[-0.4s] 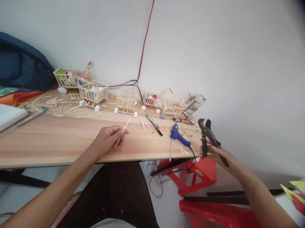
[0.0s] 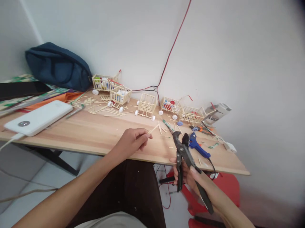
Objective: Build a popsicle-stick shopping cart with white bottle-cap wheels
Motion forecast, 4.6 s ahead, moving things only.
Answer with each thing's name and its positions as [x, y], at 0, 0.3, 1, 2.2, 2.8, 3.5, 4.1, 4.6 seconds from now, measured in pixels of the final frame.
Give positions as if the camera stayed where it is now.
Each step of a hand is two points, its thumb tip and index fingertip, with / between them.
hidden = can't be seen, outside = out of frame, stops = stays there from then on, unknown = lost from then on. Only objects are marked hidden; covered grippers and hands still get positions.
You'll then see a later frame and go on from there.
black cutting pliers: [185, 160] [168, 159] [162, 152] [151, 141] [145, 135] stops
thin wooden stick: [152, 131] [150, 135] [149, 138] [144, 131] [139, 126] stops
left hand: [151, 136]/[149, 144] [149, 138]/[145, 149] [147, 141]/[143, 152] [138, 137]/[141, 138] [136, 129]/[137, 134] [135, 129]/[135, 135] stops
right hand: [189, 165]/[173, 163] [170, 164]/[159, 163] [159, 163]/[156, 160] [147, 150]/[156, 157] [142, 142]/[153, 151] [141, 143]/[152, 152] stops

